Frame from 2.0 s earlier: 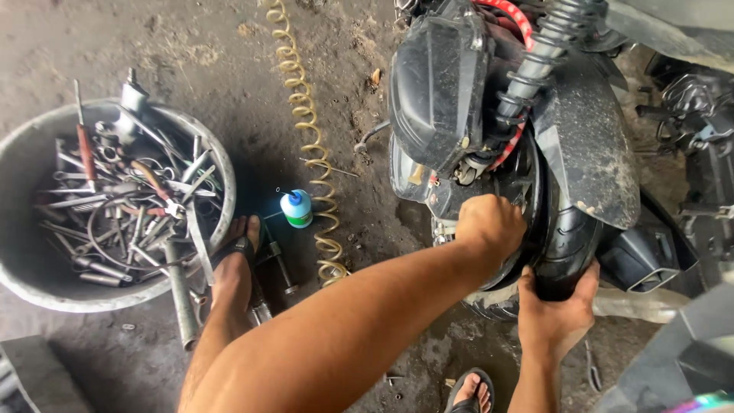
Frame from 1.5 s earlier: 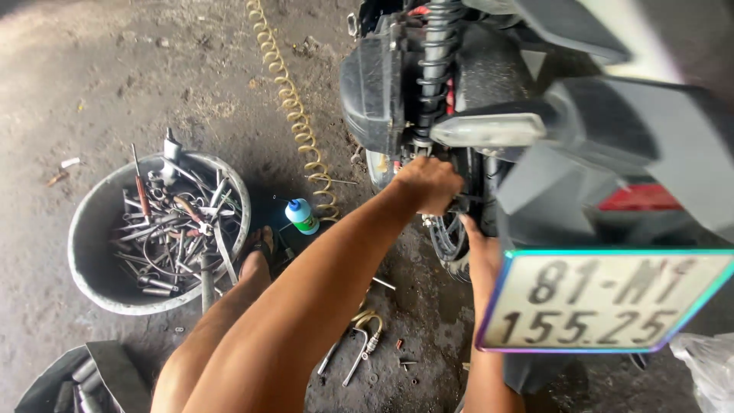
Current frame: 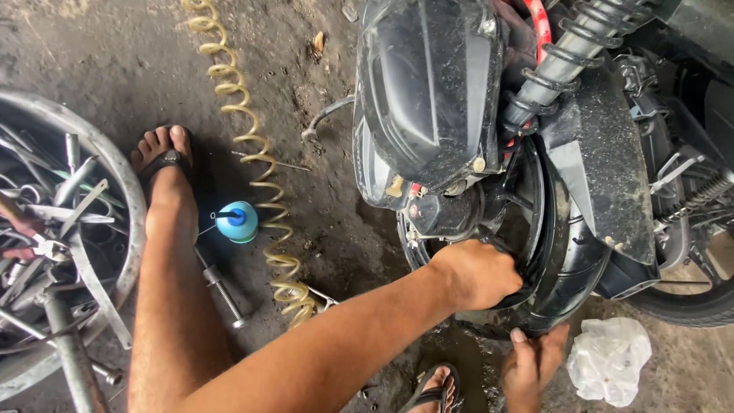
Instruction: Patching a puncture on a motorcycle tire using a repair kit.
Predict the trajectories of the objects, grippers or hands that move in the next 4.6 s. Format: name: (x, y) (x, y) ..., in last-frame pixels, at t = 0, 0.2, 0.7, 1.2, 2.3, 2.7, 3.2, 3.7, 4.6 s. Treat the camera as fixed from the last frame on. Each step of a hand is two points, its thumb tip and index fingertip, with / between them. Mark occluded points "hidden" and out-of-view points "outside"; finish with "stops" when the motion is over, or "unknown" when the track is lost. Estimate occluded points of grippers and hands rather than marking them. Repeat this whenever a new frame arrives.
black motorcycle wheel with tire: (550, 285) (553, 294) (551, 299) (552, 296) (553, 286) (561, 291) (573, 286) (568, 285) (571, 292)
thin metal tire lever: hidden hidden hidden hidden (516, 301) (522, 295) (530, 289) (538, 282) (538, 282)
left hand: (496, 291)/(496, 295) (494, 298)/(493, 302) (475, 302)/(472, 305) (471, 305)/(468, 309) (497, 302)/(494, 295) (484, 302)/(468, 281) (504, 297)/(505, 285) (501, 284)/(501, 282) (500, 279)/(502, 278)
right hand: (516, 328)/(552, 300) (534, 341)/(553, 324) (478, 325)/(529, 315) (471, 311)/(514, 312) (496, 300)/(538, 306) (503, 298)/(558, 298) (507, 294)/(558, 296) (518, 295)/(563, 289) (586, 320)/(585, 288)

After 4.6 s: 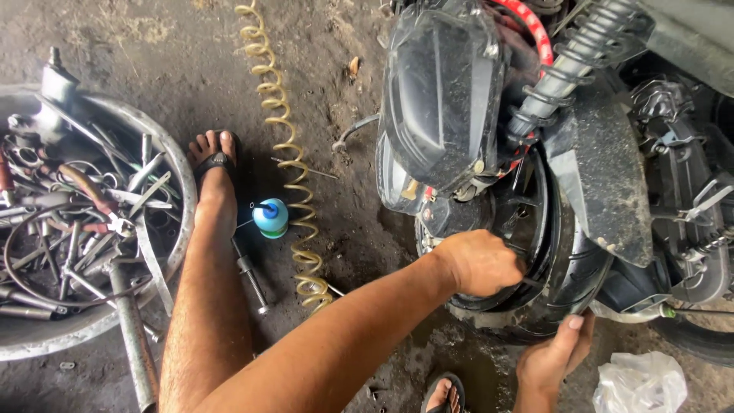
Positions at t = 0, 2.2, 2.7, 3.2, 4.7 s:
gray metal socket-shaped wedge tool: hidden (360, 371) (512, 316) (529, 292) (534, 285)
left hand: (495, 279)/(498, 279) (483, 286)/(489, 282) (483, 288)/(486, 281) (487, 288)/(487, 282) (488, 293)/(482, 287)
right hand: (575, 317)/(578, 289) (353, 375)/(367, 356) (486, 327)/(525, 320) (510, 308)/(536, 296) (521, 299)/(546, 275)

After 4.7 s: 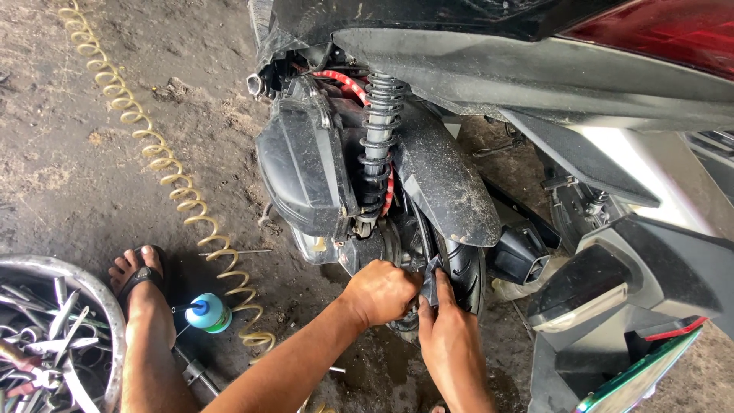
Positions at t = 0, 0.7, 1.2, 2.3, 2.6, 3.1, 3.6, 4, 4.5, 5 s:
black motorcycle wheel with tire: (461, 270) (461, 270) (461, 270) (461, 270) (461, 270) (423, 314) (432, 317) stops
thin metal tire lever: hidden hidden hidden hidden hidden (417, 266) (433, 290) (435, 292) hidden hidden
gray metal socket-shaped wedge tool: (432, 281) (428, 280) (428, 275) (428, 272) (421, 275) (418, 275) (420, 281) stops
left hand: (408, 300)/(402, 296) (404, 299)/(403, 294) (404, 297)/(403, 293) (402, 300)/(400, 296) (403, 296)/(401, 295) (401, 296)/(401, 298) (406, 297)/(409, 296) (410, 296)/(412, 295) stops
right hand: (423, 298)/(442, 270) (420, 291)/(435, 267) (423, 283)/(429, 265) (420, 279)/(435, 258) (422, 292)/(423, 262) (419, 284)/(419, 263) (428, 289)/(413, 262) (427, 292)/(408, 269) (430, 294)/(414, 275) (426, 290)/(413, 272)

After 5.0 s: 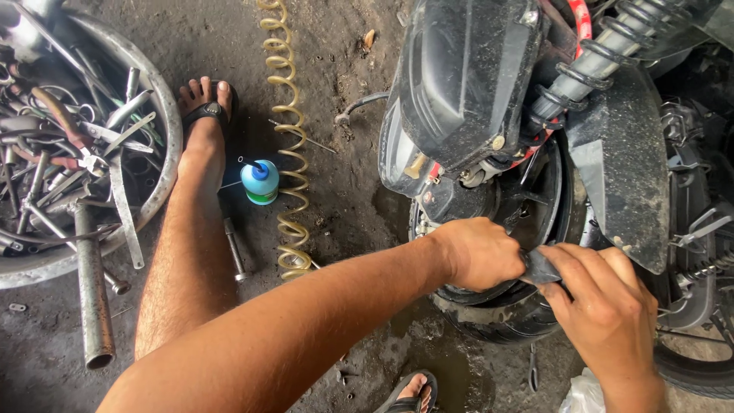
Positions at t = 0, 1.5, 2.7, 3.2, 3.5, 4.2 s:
right hand: (543, 276)/(546, 248) (560, 280)/(553, 245) stops

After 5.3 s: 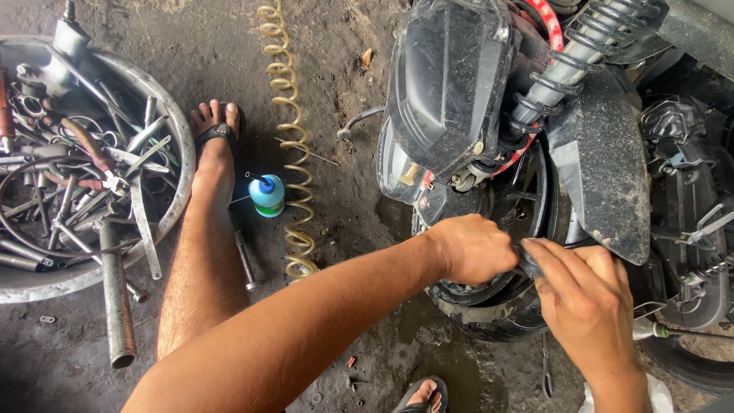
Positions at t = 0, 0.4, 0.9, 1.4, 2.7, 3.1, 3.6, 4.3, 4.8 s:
black motorcycle wheel with tire: (521, 306) (519, 306) (518, 306) (518, 306) (518, 301) (517, 299) (527, 299) (537, 295) (543, 290)
thin metal tire lever: hidden hidden hidden hidden hidden hidden (532, 242) (537, 230) (551, 231)
gray metal socket-shaped wedge tool: (529, 262) (526, 263) (525, 264) (526, 266) (534, 241) (543, 236) (549, 227) (552, 213) (555, 208)
left hand: (483, 266)/(488, 266) (483, 268)/(488, 266) (484, 266)/(488, 265) (484, 265)/(488, 264) (496, 258)/(494, 246) (496, 254)/(496, 244) (506, 256)/(496, 239) (509, 239)/(505, 223) (563, 236)/(501, 229)
right hand: (542, 276)/(531, 243) (541, 276)/(529, 244) (539, 277)/(527, 244) (537, 277)/(528, 243) (535, 250)/(535, 220) (541, 260)/(551, 219) (564, 261)/(561, 230) (567, 246)/(569, 222) (594, 264)/(586, 242)

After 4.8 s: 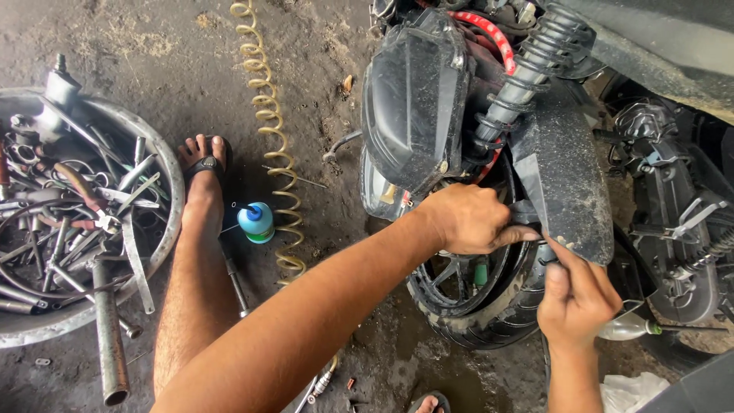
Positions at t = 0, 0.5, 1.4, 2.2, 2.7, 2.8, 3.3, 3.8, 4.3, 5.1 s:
left hand: (532, 239)/(478, 237) (539, 245)/(483, 237) (524, 226)/(510, 200) (521, 226)/(510, 198) (522, 225)/(510, 197) (523, 227)/(511, 197) (523, 225)/(509, 200) (520, 227)/(507, 202) (526, 230)/(508, 204) (524, 234)/(514, 206)
right hand: (562, 264)/(556, 244) (612, 355)/(582, 350) (541, 322)/(531, 312) (553, 340)/(547, 346) (546, 349)/(545, 352) (546, 344)/(543, 337) (545, 338)/(532, 326) (506, 341)/(518, 343) (559, 331)/(553, 309) (492, 308)/(539, 305)

